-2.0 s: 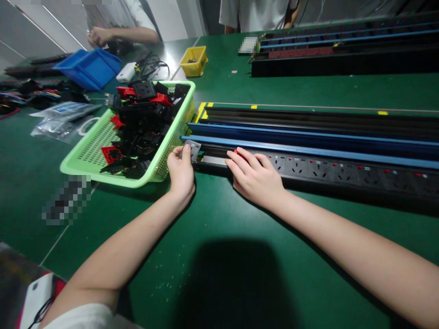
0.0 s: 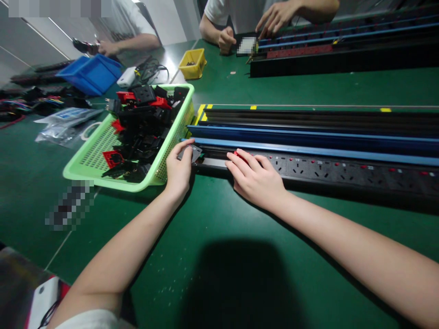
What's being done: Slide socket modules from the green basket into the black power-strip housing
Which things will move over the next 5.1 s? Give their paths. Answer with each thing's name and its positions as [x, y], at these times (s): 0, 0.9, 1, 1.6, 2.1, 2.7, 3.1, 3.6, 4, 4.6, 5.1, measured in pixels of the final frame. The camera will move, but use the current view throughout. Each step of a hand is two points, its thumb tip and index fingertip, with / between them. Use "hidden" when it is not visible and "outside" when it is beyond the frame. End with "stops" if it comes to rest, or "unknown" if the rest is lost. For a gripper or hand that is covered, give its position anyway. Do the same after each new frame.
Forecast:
black socket module: [192, 154] [191, 153] [191, 153] [194, 154] [204, 155] [204, 155] [204, 156] [211, 156] [224, 158] stops
left hand: [190, 147]/[193, 142] [191, 145]/[190, 142] [189, 145]/[191, 142] [196, 149]/[193, 151] [206, 152]/[197, 158] [206, 152]/[197, 157] [209, 153]/[197, 158] [210, 154]/[203, 158] [222, 165]/[217, 158] [228, 177]/[220, 152] [224, 174]/[221, 153]
right hand: [235, 176]/[226, 164] [234, 176]/[227, 164] [234, 176]/[227, 164] [236, 175]/[225, 161] [236, 173]/[231, 150] [238, 174]/[232, 146] stops

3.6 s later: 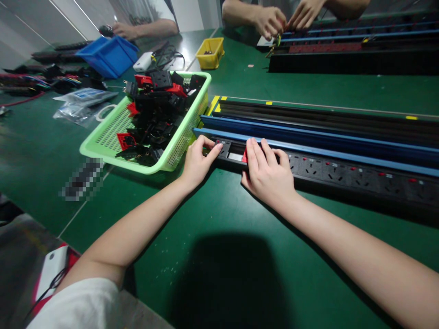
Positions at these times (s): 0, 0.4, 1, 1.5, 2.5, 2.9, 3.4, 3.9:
black socket module: [222, 148] [236, 151] [235, 152] [235, 153] hidden hidden [248, 153] hidden
left hand: [222, 145]/[214, 149] [233, 158]/[228, 151] [237, 170]/[231, 145] [234, 167]/[233, 146] [222, 157]/[221, 143] [215, 144]/[212, 138] [216, 145]/[212, 139] [218, 147]/[216, 142]
right hand: [247, 169]/[248, 140] [248, 170]/[248, 139] [248, 169]/[247, 140] [247, 169]/[247, 141] [248, 170]/[240, 146] [244, 174]/[230, 156] [243, 174]/[233, 159] [245, 173]/[240, 159]

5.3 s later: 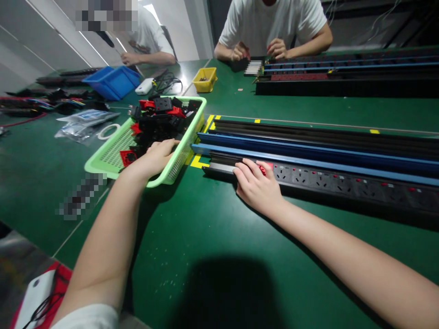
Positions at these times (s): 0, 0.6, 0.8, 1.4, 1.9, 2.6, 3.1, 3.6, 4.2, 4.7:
black socket module: hidden hidden [171, 144] [168, 126] [171, 141] [160, 136] [202, 156] [199, 159] stops
left hand: [182, 153]/[181, 145] [183, 151]/[182, 143] [180, 149]/[177, 137] [162, 129]/[157, 119] [167, 132]/[170, 126] [167, 133]/[156, 124] [203, 152]/[195, 149] [197, 153]/[198, 147] [198, 155]/[194, 148] [197, 155]/[195, 148]

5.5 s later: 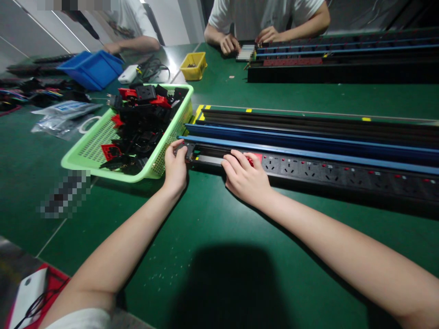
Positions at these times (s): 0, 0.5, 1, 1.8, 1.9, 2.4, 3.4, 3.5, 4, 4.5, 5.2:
black socket module: [185, 151] [187, 151] [186, 151] [197, 153] [200, 154] [215, 155] [219, 157] [220, 157] [220, 157] [231, 159] hidden
left hand: [185, 147]/[183, 141] [187, 146]/[187, 140] [189, 145]/[186, 139] [196, 149]/[192, 150] [199, 149]/[194, 151] [209, 156]/[208, 160] [220, 170]/[216, 149] [219, 170]/[217, 149] [220, 170]/[213, 157] [218, 170]/[225, 160] [126, 129]/[124, 127]
right hand: [229, 173]/[223, 164] [229, 173]/[223, 164] [229, 173]/[223, 164] [230, 174]/[221, 156] [230, 173]/[224, 149] [230, 172]/[226, 149] [230, 172]/[226, 149] [229, 171]/[226, 149] [229, 172]/[226, 149] [230, 173]/[225, 147] [228, 175]/[218, 158]

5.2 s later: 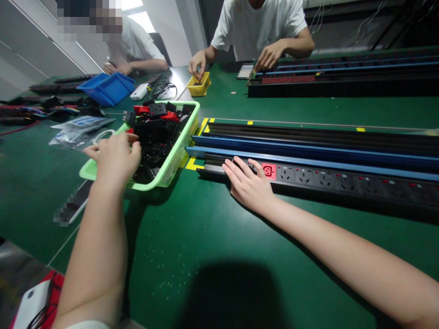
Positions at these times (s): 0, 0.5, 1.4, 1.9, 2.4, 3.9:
black socket module: hidden hidden [141, 147] [167, 145] [192, 155] [195, 160]
left hand: [141, 142]/[139, 140] [152, 160]/[144, 159] [151, 152]/[139, 143] [195, 154]/[172, 138] [198, 154]/[189, 149] [195, 155]/[194, 151]

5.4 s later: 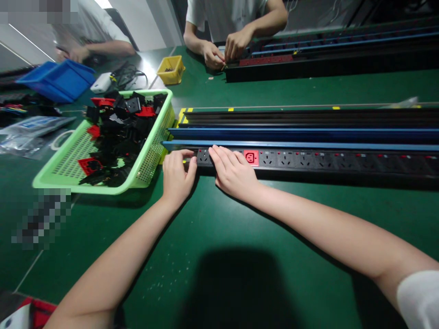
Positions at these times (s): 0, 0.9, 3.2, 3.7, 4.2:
black socket module: [203, 157] [206, 158] [212, 153] stops
left hand: [194, 159]/[193, 156] [204, 168]/[202, 153] unknown
right hand: [217, 172]/[209, 150] [219, 170]/[210, 149] [224, 176]/[202, 164] stops

